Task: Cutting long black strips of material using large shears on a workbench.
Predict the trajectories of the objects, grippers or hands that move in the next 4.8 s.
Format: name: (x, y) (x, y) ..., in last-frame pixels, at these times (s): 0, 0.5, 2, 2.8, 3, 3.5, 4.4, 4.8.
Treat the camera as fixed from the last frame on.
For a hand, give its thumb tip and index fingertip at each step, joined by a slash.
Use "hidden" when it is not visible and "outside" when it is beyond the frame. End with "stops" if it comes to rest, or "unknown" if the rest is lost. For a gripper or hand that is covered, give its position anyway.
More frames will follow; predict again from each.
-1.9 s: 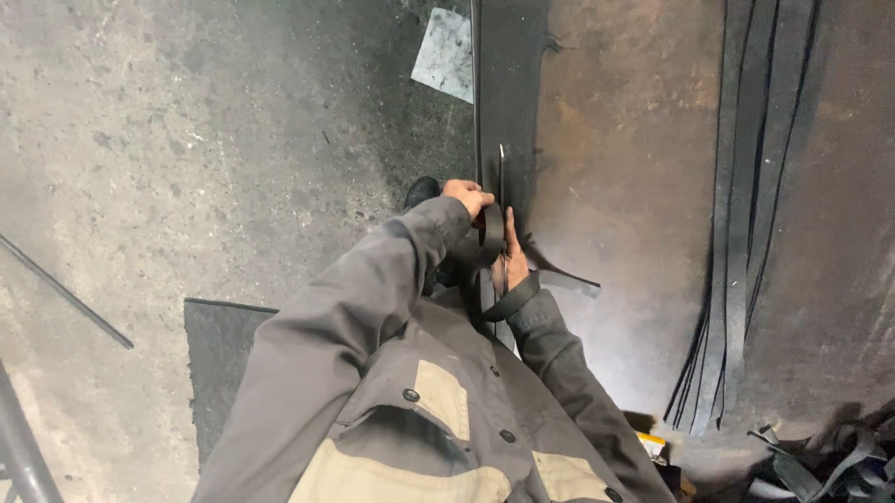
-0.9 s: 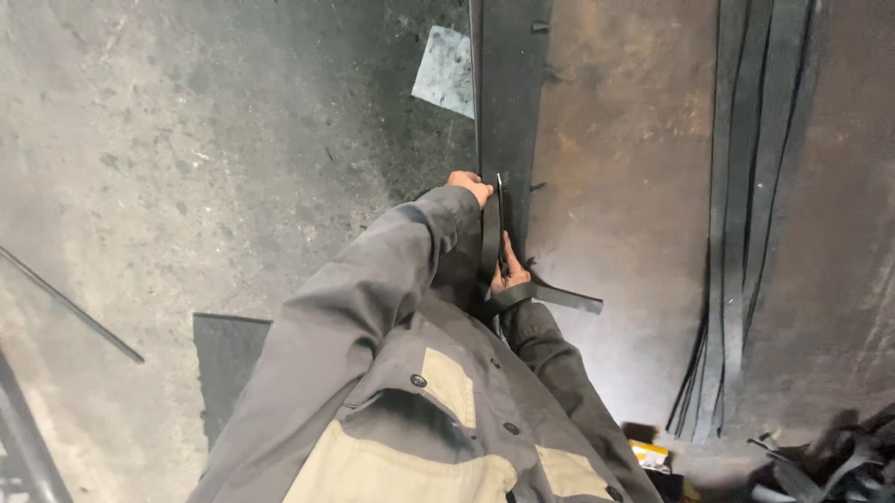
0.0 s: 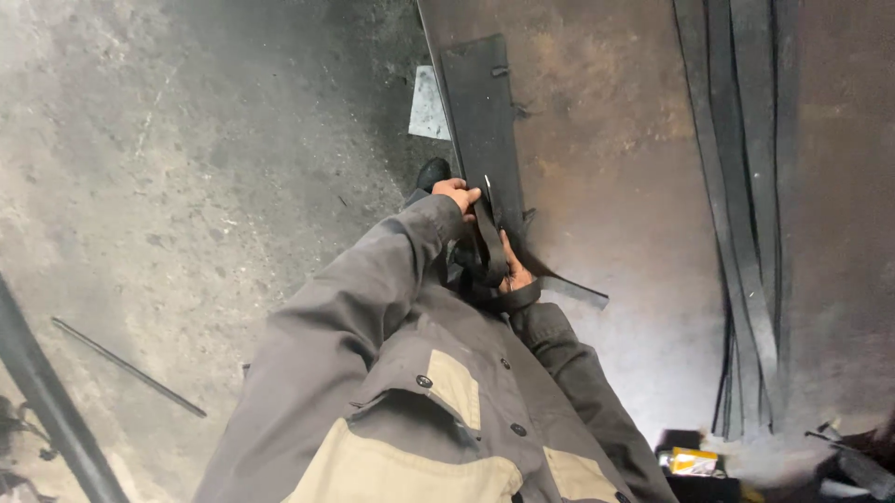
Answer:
large metal shears: (499, 235) (499, 237) (487, 215) (493, 213) (486, 186) (484, 203) (485, 170) (482, 188)
long narrow black rubber strip: (492, 249) (491, 254) (483, 238) (486, 233) (488, 222) (481, 226) (489, 220) (487, 229)
left hand: (479, 191)/(474, 186) (480, 197)/(470, 188) (468, 174)/(463, 172) (471, 178)/(462, 172) (474, 181)/(465, 176) (461, 158)/(455, 159) (468, 168)/(464, 170) (462, 153)/(457, 155)
right hand: (488, 263)/(503, 229) (488, 269)/(502, 235) (491, 253)/(497, 218) (493, 250)/(497, 215) (489, 246)/(492, 209) (488, 249)/(489, 210) (485, 209)/(489, 182) (477, 218)/(484, 187)

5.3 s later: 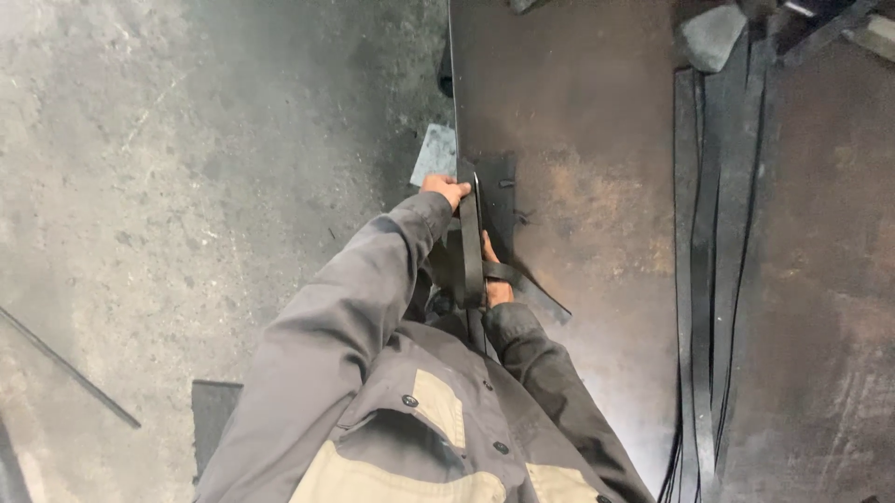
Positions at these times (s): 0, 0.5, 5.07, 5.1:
large metal shears: (481, 226) (499, 210) (578, 473) (569, 464)
left hand: (468, 183)/(458, 181) (482, 207)/(475, 206) unknown
right hand: (472, 256)/(484, 227) (486, 243)/(484, 228) outside (543, 501)/outside

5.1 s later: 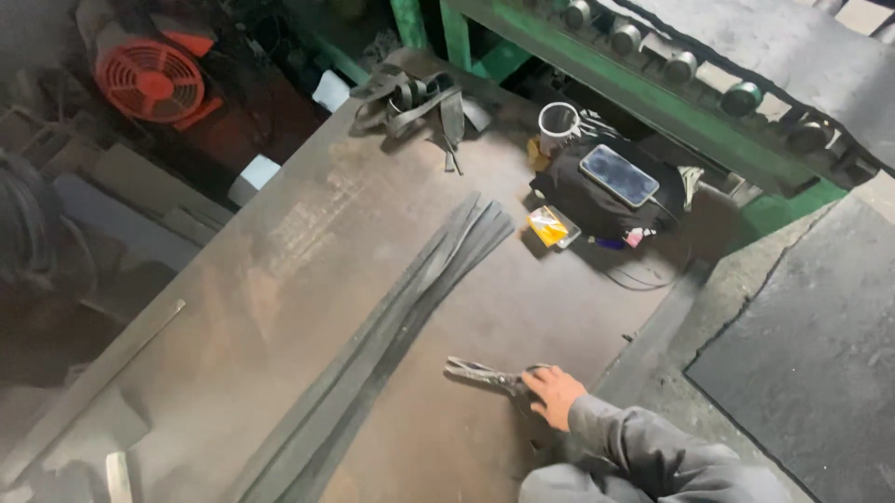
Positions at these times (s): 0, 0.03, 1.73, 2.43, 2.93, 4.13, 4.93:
large metal shears: (496, 377) (494, 396) (494, 396) (460, 392) (455, 392) (509, 361) (486, 382)
long narrow black rubber strip: hidden hidden (396, 326) (347, 343) hidden hidden hidden
right hand: (533, 400)/(525, 367) (534, 408)/(522, 375) (453, 264)/(464, 250) (485, 401)/(473, 370) (478, 396)/(469, 363) (563, 349)/(530, 332) (521, 352)/(491, 351)

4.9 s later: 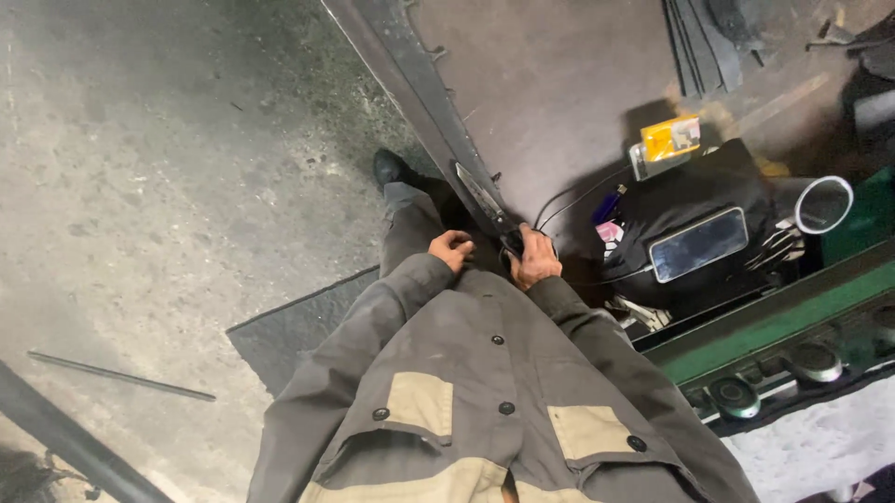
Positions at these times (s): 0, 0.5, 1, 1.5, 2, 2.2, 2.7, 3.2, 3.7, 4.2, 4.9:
large metal shears: (494, 217) (467, 201) (476, 133) (527, 192) (510, 195) (508, 191) (507, 189) (506, 190) stops
long black rubber sheet: (420, 98) (420, 98) (445, 86) (447, 71) (450, 78) (451, 76) (449, 73) (450, 73) (449, 78) stops
left hand: (471, 243)/(471, 236) (465, 243)/(465, 237) (477, 215)/(472, 208) (471, 146)/(462, 143) (474, 145)/(471, 143) (476, 146)/(473, 144) (477, 148)/(477, 147) (481, 150)/(478, 150) (479, 153)/(475, 151) (479, 146)/(473, 146) (485, 177)/(486, 178)
right hand: (512, 253)/(525, 222) (483, 231)/(500, 202) (473, 170)/(485, 152) (531, 211)/(528, 202) (514, 214)/(511, 197) (511, 205)/(507, 189) (508, 203)/(504, 188) (499, 206)/(504, 183) (500, 211)/(503, 185) (503, 216)/(510, 190) (502, 220)/(506, 198)

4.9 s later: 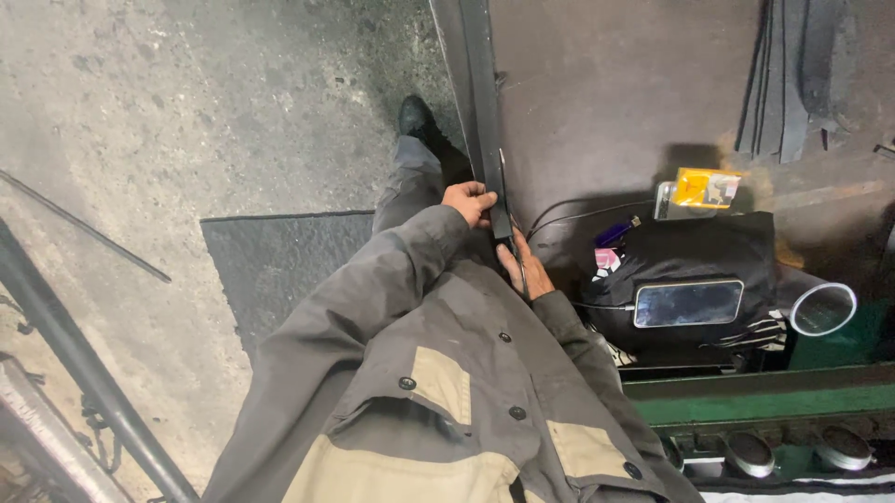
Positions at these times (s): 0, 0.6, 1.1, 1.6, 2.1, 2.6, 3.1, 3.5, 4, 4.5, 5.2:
left hand: (493, 194)/(494, 195) (493, 164)/(490, 163) (497, 165)/(487, 160) (495, 173)/(490, 170) (501, 173)/(491, 167) (499, 166)/(489, 159) (495, 163)/(490, 164) (502, 195)/(496, 190) (501, 169)/(493, 163) (499, 174)/(491, 166) (502, 205)/(496, 197)
right hand: (501, 249)/(510, 223) (499, 247)/(510, 215) (501, 244)/(515, 214) (499, 249)/(515, 215) (504, 249)/(522, 211) (503, 249)/(520, 212) (501, 250)/(518, 213) (506, 247)/(524, 206) (504, 248)/(525, 214) (503, 255)/(521, 218) (506, 251)/(526, 214)

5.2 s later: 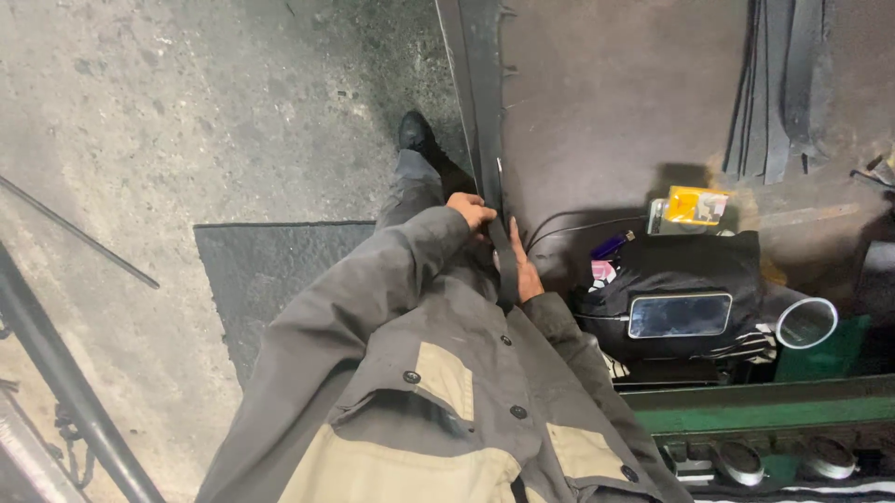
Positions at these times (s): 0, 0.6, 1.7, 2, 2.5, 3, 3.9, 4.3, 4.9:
left hand: (493, 210)/(486, 202) (495, 184)/(488, 177) (498, 213)/(488, 202) (496, 180)/(489, 173) (497, 184)/(488, 175) (494, 183)/(487, 176) (497, 182)/(487, 173) (493, 184)/(482, 172) (494, 195)/(485, 179)

